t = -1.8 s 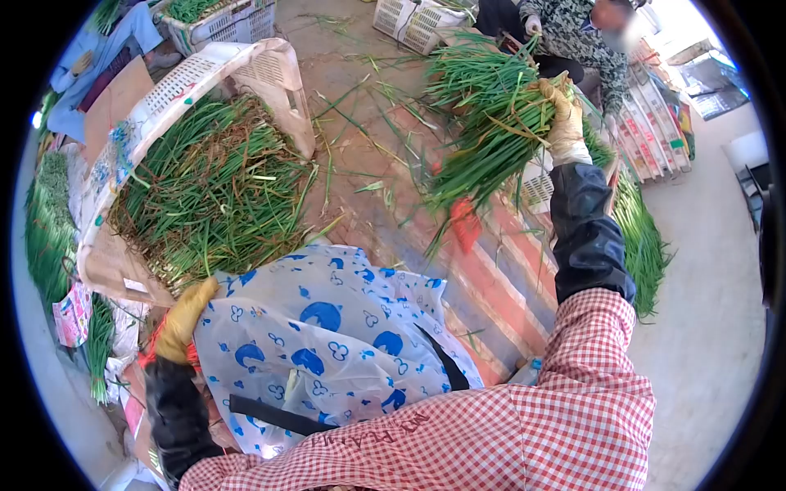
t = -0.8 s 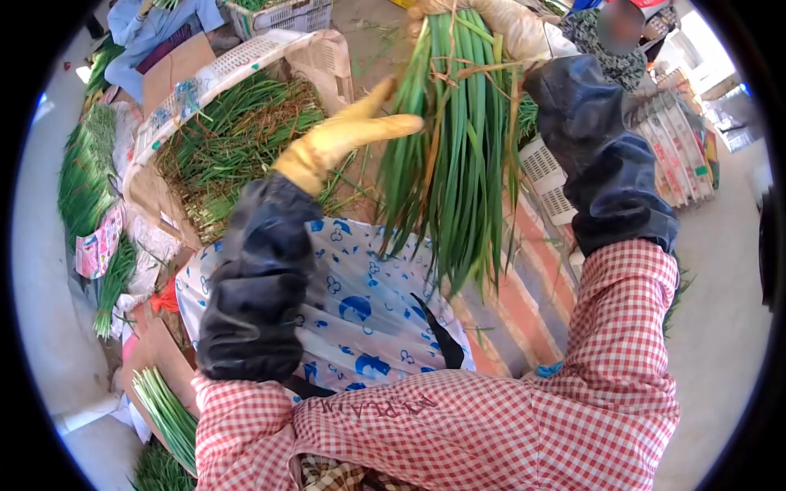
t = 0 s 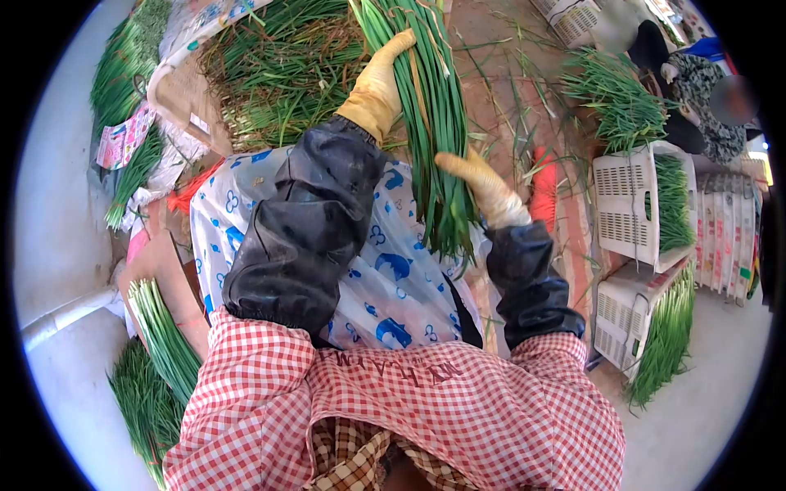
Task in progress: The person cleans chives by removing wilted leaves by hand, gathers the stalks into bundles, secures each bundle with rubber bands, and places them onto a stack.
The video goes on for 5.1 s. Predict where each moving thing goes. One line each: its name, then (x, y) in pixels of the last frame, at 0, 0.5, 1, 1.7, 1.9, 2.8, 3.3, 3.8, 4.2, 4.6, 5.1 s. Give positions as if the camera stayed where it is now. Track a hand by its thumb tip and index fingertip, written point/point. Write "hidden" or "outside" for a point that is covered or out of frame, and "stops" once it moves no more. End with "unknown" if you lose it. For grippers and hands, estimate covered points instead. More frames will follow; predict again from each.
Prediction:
large bunch of untrimmed chives: (430, 110) (427, 119) (543, 133) (511, 143) (539, 147) (462, 163) (513, 175) (371, 206) (348, 209) (332, 185) (387, 187)
left hand: (412, 33)/(423, 34) (401, 36)/(418, 37) (359, 157)/(351, 124) (175, 175)/(177, 175) (193, 220)/(188, 212) (472, 172)/(477, 183) (519, 180)/(512, 194) (281, 296)/(282, 279) (259, 307)/(259, 285) (197, 236)/(216, 176) (182, 223)/(260, 161)
right hand: (442, 157)/(428, 136) (419, 238)/(412, 226) (644, 159)/(642, 141) (570, 142)/(569, 143) (585, 145)/(584, 147) (458, 239)/(480, 201) (524, 201)/(476, 188) (535, 135)/(527, 141) (448, 226)/(431, 228) (504, 196)/(502, 199) (493, 155)/(478, 161)

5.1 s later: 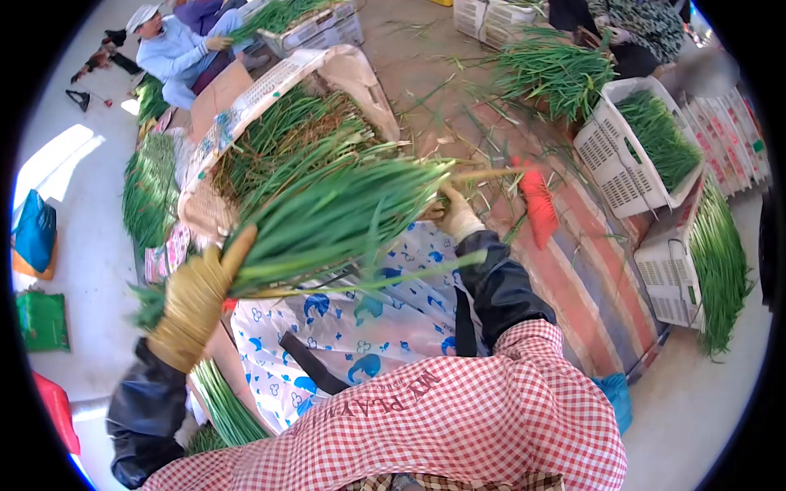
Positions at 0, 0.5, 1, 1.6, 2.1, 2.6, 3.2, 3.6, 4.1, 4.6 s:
large bunch of untrimmed chives: (332, 227) (323, 257) (303, 273) (326, 264) (329, 266) (333, 272) (346, 269) (332, 265) (329, 271) (340, 274)
left hand: (214, 273)/(248, 228) (272, 339)/(273, 296) (267, 346)/(276, 315) (265, 329)/(284, 306) (264, 325)/(270, 296) (262, 331)/(272, 300) (283, 330)/(281, 292) (283, 326)/(261, 287) (277, 325)/(256, 289) (279, 334)/(268, 299)
right hand: (443, 180)/(435, 191) (477, 197)/(469, 206) (318, 239)/(335, 233) (357, 173)/(351, 164) (321, 152)/(337, 171) (431, 93)/(430, 93) (406, 120)/(418, 128) (340, 228)/(350, 224) (376, 202)/(381, 199) (376, 152)/(390, 145)

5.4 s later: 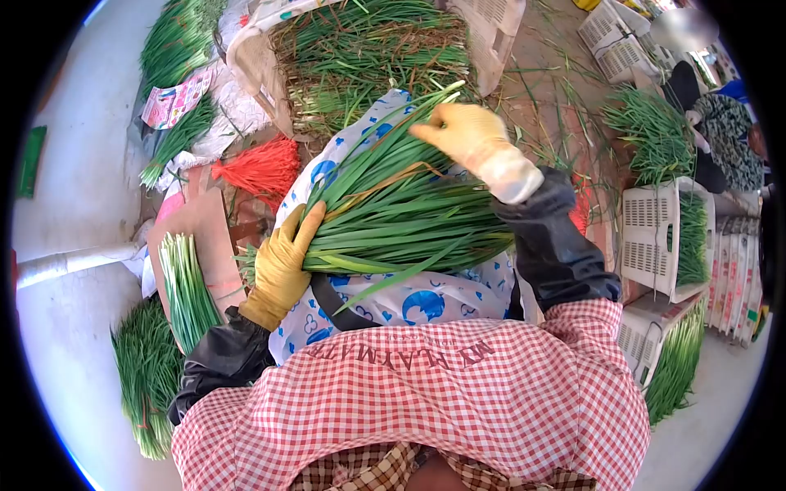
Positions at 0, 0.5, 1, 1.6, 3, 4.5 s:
large bunch of untrimmed chives: (387, 209) (398, 208) (427, 203) (613, 221) (419, 204) (396, 228)
left hand: (316, 251)/(321, 206) (315, 248)/(309, 200) (320, 247)/(321, 198) (611, 120)/(610, 116) (320, 261)/(333, 254) (316, 302)/(318, 297)
right hand: (417, 125)/(434, 122) (415, 169)/(421, 174) (530, 170)/(516, 167) (572, 244)/(543, 233) (541, 182)/(523, 174) (424, 110)/(406, 93)

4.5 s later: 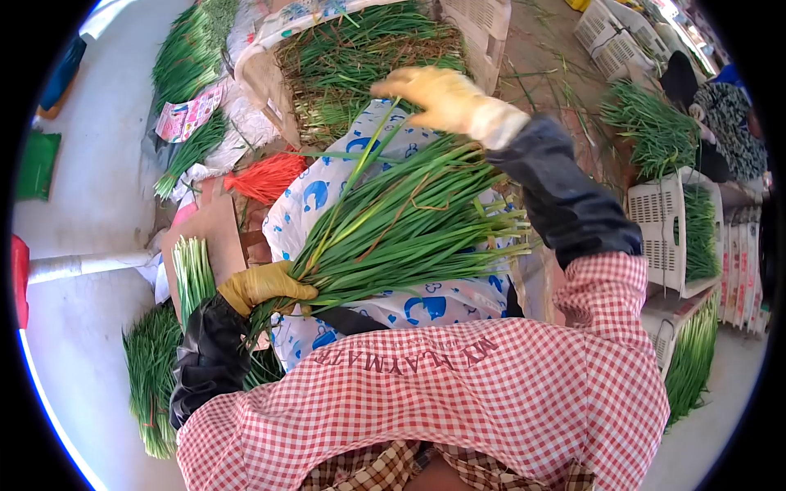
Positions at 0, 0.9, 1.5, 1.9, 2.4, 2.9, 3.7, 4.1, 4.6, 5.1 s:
large bunch of untrimmed chives: (393, 227) (430, 235) stops
small bundle of cleaned chives: hidden hidden hidden hidden hidden (382, 118) (394, 111) (412, 124) (418, 125) (401, 121)
left hand: (316, 296)/(319, 293) (337, 172)/(336, 125) (431, 236)/(450, 199) (426, 235)/(443, 198) (399, 172)/(388, 113) (395, 119)/(407, 127) (404, 104)/(416, 112) (433, 126)/(439, 122) (438, 142)/(440, 126) (406, 135)/(400, 119)
right hand: (413, 115)/(396, 100) (502, 118)/(499, 113) (518, 81)/(482, 63) (648, 77)/(651, 78) (492, 114)/(491, 112) (503, 149)/(507, 146) (498, 122)/(494, 111) (489, 113)/(489, 110) (454, 112)/(451, 123) (480, 159)/(479, 157)

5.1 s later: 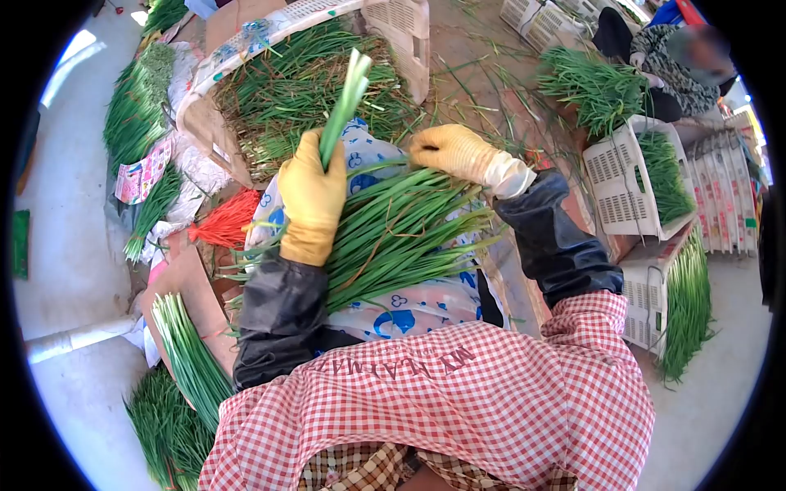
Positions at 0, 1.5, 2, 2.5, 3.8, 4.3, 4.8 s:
small bundle of cleaned chives: (332, 137) (313, 159) (320, 160) (305, 153) (317, 144) (172, 155) (212, 138)
left hand: (339, 149)/(330, 136) (337, 173)/(337, 164) (338, 171)/(338, 161) (321, 161)/(325, 158) (335, 169)/(347, 159) (184, 148)/(195, 132) (230, 139)/(236, 130)
right hand: (416, 156)/(416, 155) (419, 83)/(426, 72) (396, 118)/(405, 135) (401, 128)/(393, 127) (363, 130)/(372, 146) (467, 142)/(455, 127) (455, 172)/(450, 169)

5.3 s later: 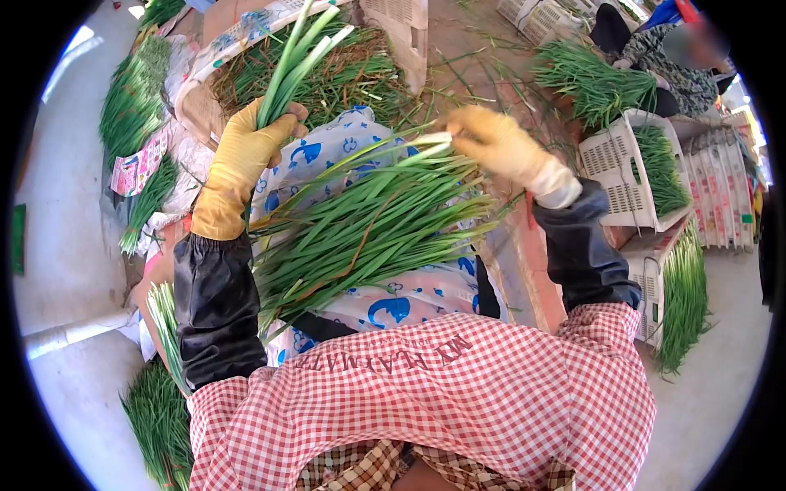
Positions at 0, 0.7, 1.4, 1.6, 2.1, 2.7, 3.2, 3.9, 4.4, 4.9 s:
small bundle of cleaned chives: (270, 113) (303, 119) (282, 117) (265, 134) (333, 155) (346, 163) (341, 158) (175, 124) (241, 126) (217, 131)
left hand: (291, 115)/(298, 112) (324, 128)/(325, 121) (300, 130)/(305, 120) (287, 140)/(293, 131) (357, 170)/(354, 157) (359, 179)/(339, 162) (354, 175)/(341, 164) (192, 113)/(212, 91) (266, 125)/(265, 115) (221, 124)/(233, 120)
right hand: (458, 142)/(452, 132) (428, 101)/(424, 100) (454, 116)/(462, 108) (459, 143)/(462, 139) (414, 89)/(414, 95) (403, 133)/(413, 103) (422, 120)/(413, 114) outside/(340, 11) (311, 85)/(315, 98) (348, 143)/(351, 153)

